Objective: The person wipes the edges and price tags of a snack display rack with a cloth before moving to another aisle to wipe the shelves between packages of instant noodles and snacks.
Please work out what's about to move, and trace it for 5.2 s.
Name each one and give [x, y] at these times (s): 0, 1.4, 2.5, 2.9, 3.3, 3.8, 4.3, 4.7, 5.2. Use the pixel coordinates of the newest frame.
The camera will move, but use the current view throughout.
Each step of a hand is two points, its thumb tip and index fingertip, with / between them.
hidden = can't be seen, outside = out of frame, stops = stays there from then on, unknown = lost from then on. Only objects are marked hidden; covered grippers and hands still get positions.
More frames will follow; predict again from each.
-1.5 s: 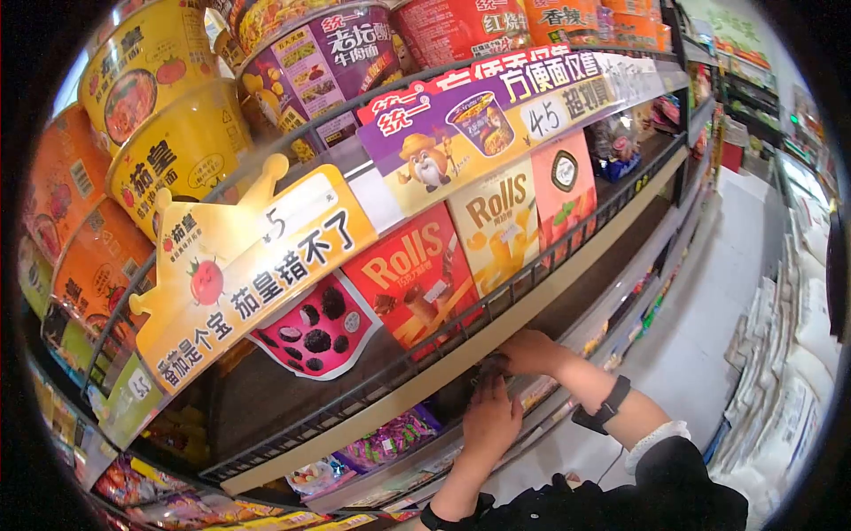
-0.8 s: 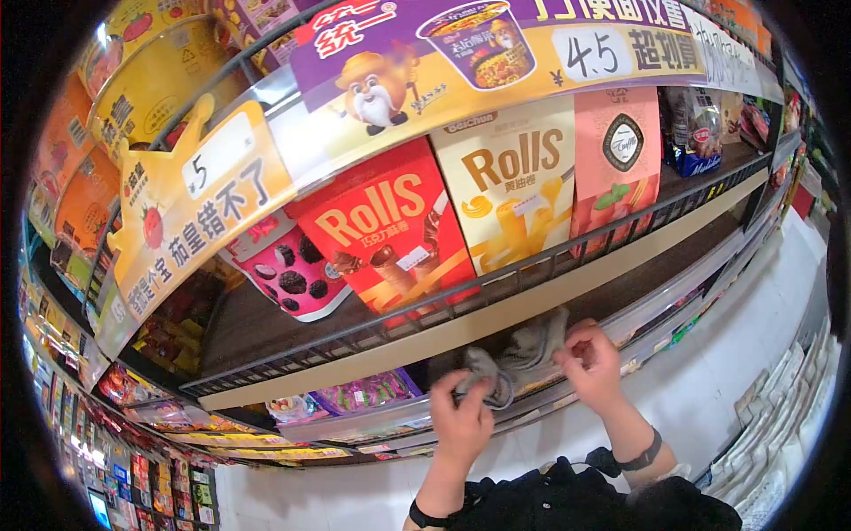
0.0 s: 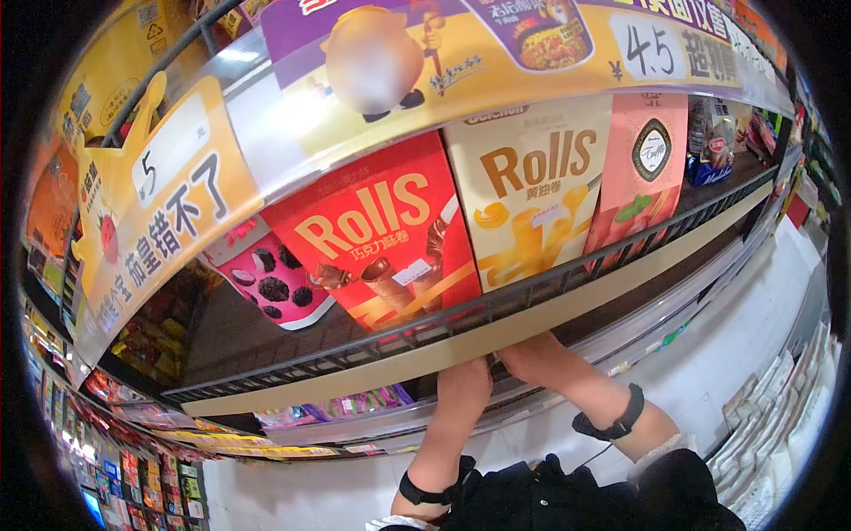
grey cleaning cloth: hidden [494, 347] [575, 328] [526, 357] [523, 351] [543, 335] [625, 306] [668, 282] [708, 251]
left hand: [482, 360]/[478, 342] [514, 360]/[497, 353] [557, 361]/[555, 341] [500, 384]/[492, 362] [499, 377]/[494, 356] [527, 356]/[513, 351] [619, 316]/[609, 309] [665, 291]/[655, 285] [708, 261]/[698, 253]
right hand: [493, 348]/[480, 322] [530, 347]/[527, 326] [603, 332]/[609, 306] [552, 363]/[563, 343] [541, 355]/[543, 335] [561, 352]/[560, 341] [642, 304]/[637, 297] [681, 280]/[674, 271] [716, 256]/[712, 249]

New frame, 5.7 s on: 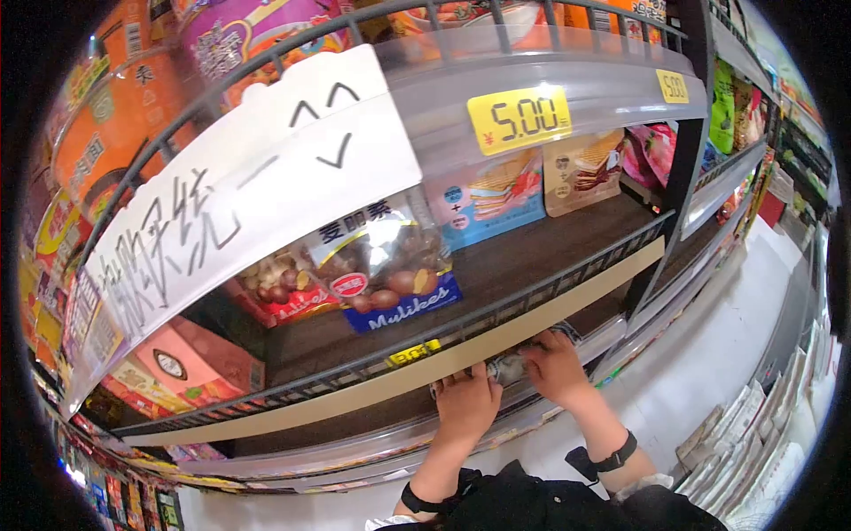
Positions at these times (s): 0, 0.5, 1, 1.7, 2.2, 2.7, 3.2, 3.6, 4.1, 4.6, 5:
grey cleaning cloth: [509, 366] [529, 359] [546, 349] [568, 333] [473, 395] [512, 385] [587, 336] [588, 345] [504, 380] [331, 453] [263, 463]
left hand: [490, 380]/[476, 364] [520, 369]/[506, 359] [575, 338]/[569, 325] [548, 352]/[540, 344] [459, 404]/[452, 391] [508, 406]/[499, 393] [595, 375]/[590, 360] [588, 380]/[584, 372] [511, 427]/[509, 410] [356, 478]/[332, 455] [286, 487]/[265, 465]
right hand: [530, 365]/[524, 353] [538, 342]/[529, 327] [584, 302]/[583, 285] [575, 316]/[569, 299] [483, 379]/[481, 371] [525, 375]/[518, 366] [616, 350]/[617, 326] [622, 354]/[635, 327] [533, 397]/[529, 375] [355, 458]/[336, 446] [277, 474]/[263, 463]

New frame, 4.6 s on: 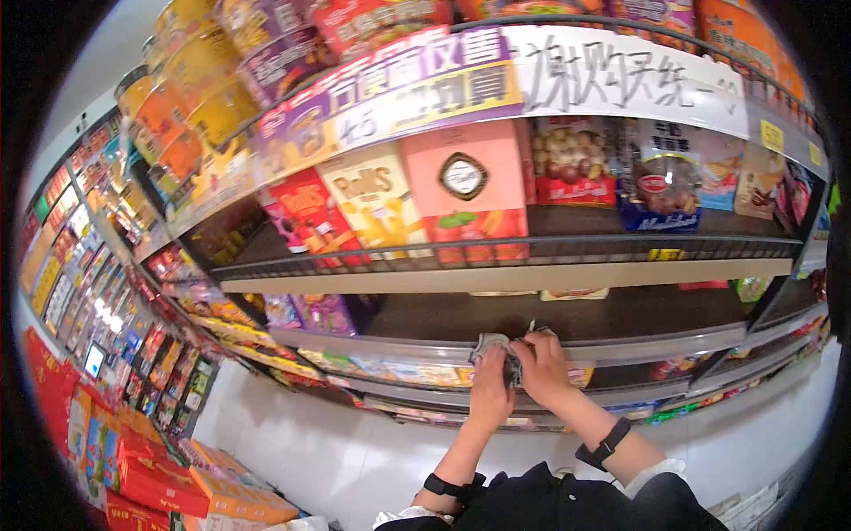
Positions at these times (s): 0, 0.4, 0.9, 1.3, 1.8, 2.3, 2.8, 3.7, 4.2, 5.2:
grey cleaning cloth: [503, 352] [410, 347] [380, 346] [358, 355] [299, 350] [267, 343] [285, 380] [289, 377] [308, 376] [285, 357]
left hand: [508, 388]/[504, 354] [416, 381]/[411, 350] [393, 379]/[385, 352] [377, 384]/[366, 359] [316, 374]/[308, 354] [275, 363]/[271, 346] [270, 371]/[275, 361] [279, 374]/[274, 359] [290, 368]/[296, 368] [277, 346]/[283, 343]
right hand: [525, 363]/[517, 345] [422, 362]/[415, 346] [387, 362]/[382, 350] [363, 367]/[359, 360] [306, 359]/[301, 352] [268, 352]/[264, 345] [297, 389]/[300, 377] [293, 372]/[296, 372] [314, 366]/[316, 364] [293, 349]/[293, 346]

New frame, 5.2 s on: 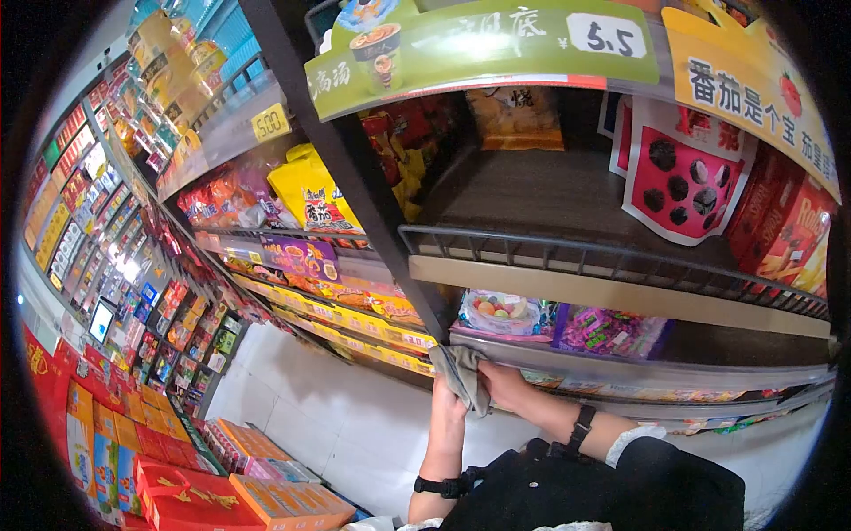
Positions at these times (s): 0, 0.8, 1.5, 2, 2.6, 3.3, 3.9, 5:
grey cleaning cloth: [461, 374] [467, 379] [498, 383] [499, 382] [567, 395] [716, 401] [777, 398] hidden
left hand: [449, 358]/[458, 353] [456, 361]/[468, 355] [482, 363]/[490, 355] [475, 365]/[484, 355] [549, 377]/[554, 366] [712, 395]/[714, 383] [771, 395]/[771, 381] unknown
right hand: [475, 362]/[468, 354] [482, 364]/[480, 361] [525, 374]/[520, 368] [525, 376]/[520, 370] [599, 382]/[590, 381] [734, 387]/[730, 390] [790, 385]/[788, 385] unknown

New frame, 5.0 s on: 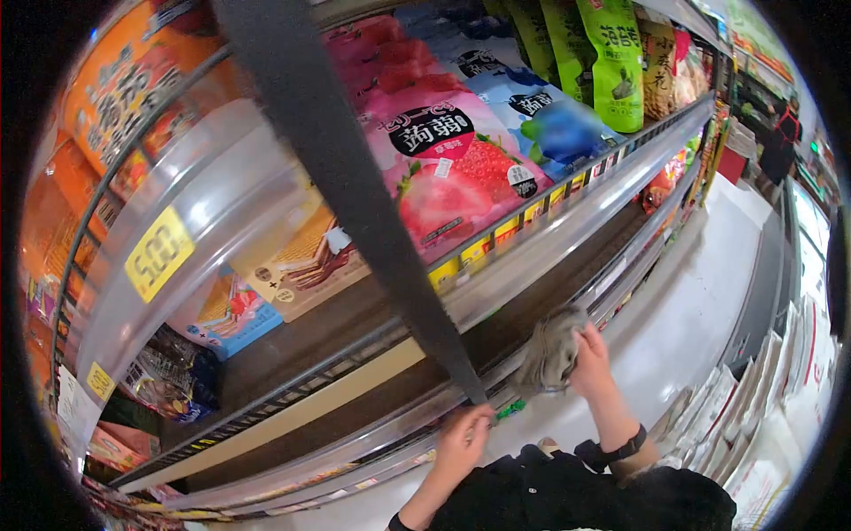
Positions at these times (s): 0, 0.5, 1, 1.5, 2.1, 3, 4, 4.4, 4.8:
grey cleaning cloth: [552, 350] [511, 321] [505, 322] [523, 327] [552, 293] [464, 354] [536, 296] [518, 310] [549, 284]
left hand: [481, 423]/[486, 413] [440, 395]/[429, 383] stops
right hand: [565, 336]/[558, 326] [496, 359]/[496, 351] [482, 364]/[488, 356] [520, 295]/[513, 279] [557, 274]/[559, 245] [473, 357]/[456, 351] [552, 296]/[533, 292] [533, 319]/[511, 319] [560, 295]/[542, 289]

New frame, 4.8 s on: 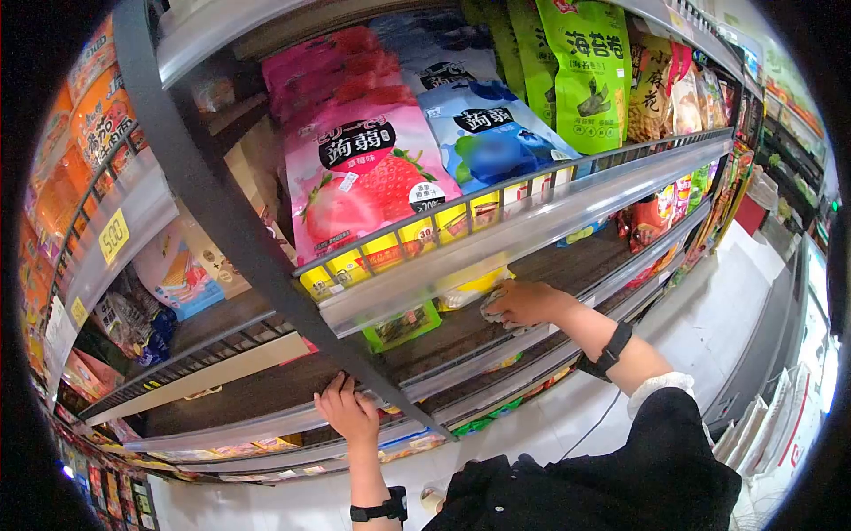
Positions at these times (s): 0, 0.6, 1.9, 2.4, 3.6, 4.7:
grey cleaning cloth: [495, 309] [562, 285] [594, 269] [600, 256] [509, 342] [592, 305]
right hand: [503, 323]/[487, 313] [561, 270]/[550, 263] [602, 252]/[601, 249] [607, 241]/[611, 241] [510, 351]/[507, 330] [599, 306]/[605, 285]

